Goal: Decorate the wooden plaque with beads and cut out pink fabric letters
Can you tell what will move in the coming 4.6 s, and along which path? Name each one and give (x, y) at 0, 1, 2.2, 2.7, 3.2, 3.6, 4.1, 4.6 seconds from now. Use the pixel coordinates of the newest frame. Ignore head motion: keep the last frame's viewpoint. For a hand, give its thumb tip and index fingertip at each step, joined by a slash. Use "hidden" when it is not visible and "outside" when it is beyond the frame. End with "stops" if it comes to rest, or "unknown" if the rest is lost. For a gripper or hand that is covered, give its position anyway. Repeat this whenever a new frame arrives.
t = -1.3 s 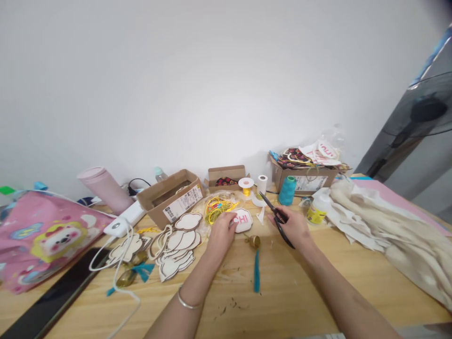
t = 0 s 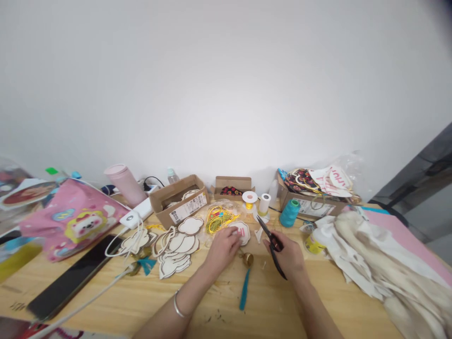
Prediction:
black scissors: (272, 244) (292, 285) (311, 278) stops
brass bell with teal tassel: (246, 273) (246, 273) (246, 273) (246, 273) (244, 270) (255, 255) (248, 253) (248, 253)
left hand: (237, 238)/(241, 236) (234, 223)/(236, 222) unknown
right hand: (267, 241)/(267, 236) (294, 281)/(288, 269) (315, 280)/(307, 264) (272, 249)/(264, 242) (248, 265)/(243, 249) (267, 248)/(261, 237) (247, 239)/(246, 233) (246, 243)/(244, 235)

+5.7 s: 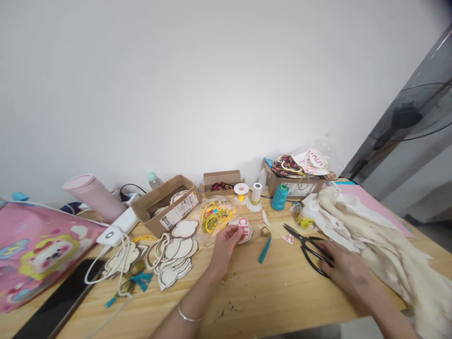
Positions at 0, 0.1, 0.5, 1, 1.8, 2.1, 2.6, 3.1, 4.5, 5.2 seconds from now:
black scissors: (309, 246) (309, 247) (308, 258) (265, 255) (262, 252) (261, 253) (262, 253) (263, 254) (267, 251) (269, 252)
white fabric piece with pink CHI letters: (242, 231) (241, 230) (238, 223) (228, 217) (235, 227) (236, 226) (235, 227) (235, 227) (234, 223) (237, 227)
left hand: (244, 229)/(243, 230) (242, 228)/(242, 229) (242, 226)/(242, 225) (236, 225)/(235, 221) (243, 233)/(237, 223) (244, 232)/(238, 223) (243, 233)/(237, 223) (244, 232)/(238, 223) (240, 229)/(239, 226) (244, 234)/(244, 233)

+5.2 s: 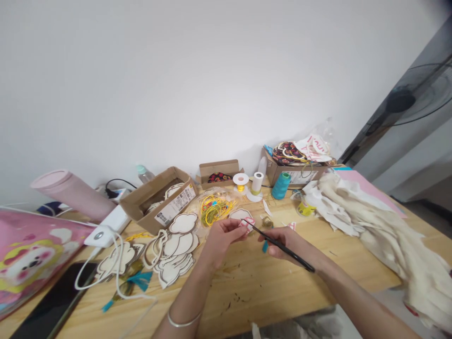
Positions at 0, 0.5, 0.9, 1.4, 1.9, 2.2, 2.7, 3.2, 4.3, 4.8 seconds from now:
black scissors: (279, 246) (278, 247) (276, 247) (273, 234) (266, 220) (262, 223) (265, 249) (262, 242) stops
white fabric piece with pink CHI letters: (246, 223) (246, 223) (247, 222) (243, 218) (247, 216) (241, 216) (236, 211) (239, 216) stops
left hand: (248, 227)/(247, 225) (249, 228)/(248, 227) (247, 227)/(247, 224) (243, 221)/(243, 219) (248, 223)/(250, 221) (240, 217)/(242, 216) (235, 214)/(238, 211) (239, 217)/(242, 218) stops
right hand: (266, 251)/(260, 246) (264, 254)/(261, 247) (262, 257)/(263, 248) (260, 226)/(257, 221) (249, 216)/(254, 209) (251, 220)/(250, 216) (249, 241)/(246, 245) (250, 236)/(244, 240) (249, 235)/(246, 243) (249, 235)/(247, 245)

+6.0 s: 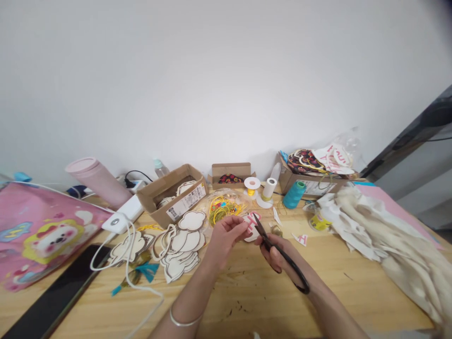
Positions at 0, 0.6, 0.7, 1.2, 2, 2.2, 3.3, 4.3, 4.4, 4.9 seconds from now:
left hand: (249, 223)/(247, 226) (250, 224)/(248, 222) (251, 225)/(249, 223) (252, 226)/(250, 222) (252, 227)/(249, 225) (253, 227)/(250, 224) (256, 228)/(258, 231) stops
right hand: (272, 247)/(257, 245) (258, 257)/(255, 246) (257, 257)/(255, 245) (262, 259)/(259, 248) (261, 258)/(258, 248) (262, 257)/(257, 249) (263, 249)/(254, 249) (262, 248)/(255, 252) (262, 248)/(256, 253) (259, 250)/(258, 255)

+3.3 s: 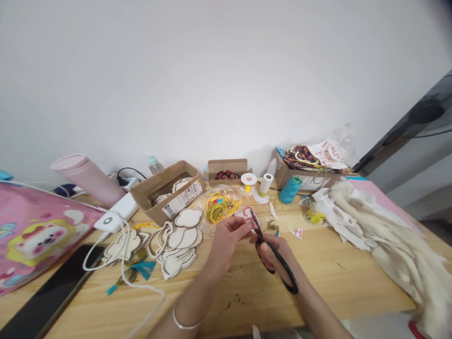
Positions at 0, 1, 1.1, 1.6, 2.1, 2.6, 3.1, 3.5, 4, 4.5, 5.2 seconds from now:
black scissors: (269, 250) (268, 252) (268, 252) (268, 251) (272, 253) (279, 230) (280, 226) (281, 224) (277, 218) (275, 225) (273, 226)
white fabric piece with pink CHI letters: (249, 218) (249, 217) (249, 217) (249, 217) (247, 217) (254, 221) (248, 219) (263, 226) (262, 220) (255, 224) (258, 234)
left hand: (253, 223)/(255, 225) (254, 223)/(255, 226) (253, 223)/(254, 226) (254, 223)/(254, 226) (250, 219)/(251, 221) (257, 225)/(258, 226) (249, 217)/(251, 218) (262, 229)/(262, 229) (262, 226)/(259, 225) (253, 219)/(256, 221) (261, 230)/(260, 231)
right hand: (260, 243)/(251, 244) (260, 242)/(252, 246) (259, 242)/(253, 247) (257, 244)/(255, 249) (266, 253)/(256, 245) (257, 226)/(263, 216) unknown

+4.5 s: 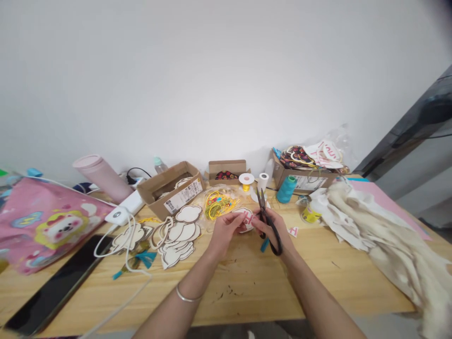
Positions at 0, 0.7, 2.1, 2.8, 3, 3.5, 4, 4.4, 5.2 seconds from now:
black scissors: (266, 220) (264, 220) (258, 233) stops
white fabric piece with pink CHI letters: (247, 219) (250, 228) (229, 204) (236, 208) stops
left hand: (245, 214)/(249, 217) (252, 224)/(252, 225) (228, 206)/(228, 205) (235, 209)/(235, 209) stops
right hand: (251, 220)/(254, 213) (247, 223)/(255, 213) (244, 232)/(243, 227) (239, 225)/(238, 227) (238, 226)/(238, 227) (239, 226)/(239, 228) (239, 227)/(238, 227) (239, 228)/(239, 227) (239, 226)/(242, 232)

